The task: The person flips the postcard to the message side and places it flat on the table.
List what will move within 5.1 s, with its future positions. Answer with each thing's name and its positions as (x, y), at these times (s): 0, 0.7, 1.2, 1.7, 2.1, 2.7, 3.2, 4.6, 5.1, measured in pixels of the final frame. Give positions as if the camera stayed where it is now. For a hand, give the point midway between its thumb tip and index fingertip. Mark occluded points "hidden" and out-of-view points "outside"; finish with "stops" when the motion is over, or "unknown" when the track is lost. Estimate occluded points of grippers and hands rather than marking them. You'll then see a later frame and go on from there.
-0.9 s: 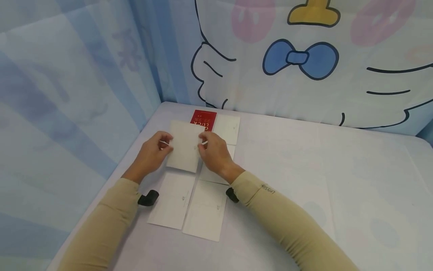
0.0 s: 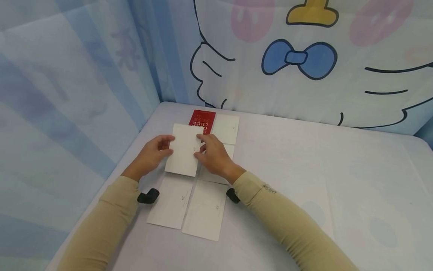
white postcard: (184, 150) (185, 152) (187, 154) (189, 156) stops
left hand: (175, 145) (175, 147) (180, 149) (182, 151) (182, 153) (183, 154) (184, 150) (199, 131) (197, 130)
right hand: (198, 144) (198, 146) (200, 150) (200, 155) (200, 157) (198, 158) (200, 153) (209, 136) (209, 132)

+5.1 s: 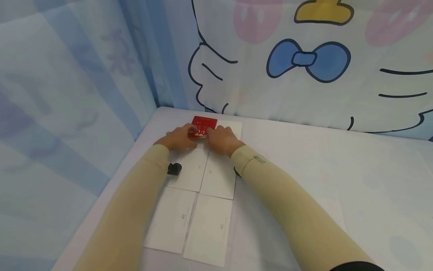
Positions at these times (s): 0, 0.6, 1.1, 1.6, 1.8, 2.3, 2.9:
red Good Luck postcard with white back: (202, 128) (197, 126) (198, 124) (200, 115) (201, 114) (202, 120) (200, 127)
left hand: (197, 137) (187, 123) (185, 117) (189, 114) (191, 116) (194, 125) (192, 130)
right hand: (210, 139) (213, 123) (215, 118) (212, 115) (212, 119) (213, 127) (209, 134)

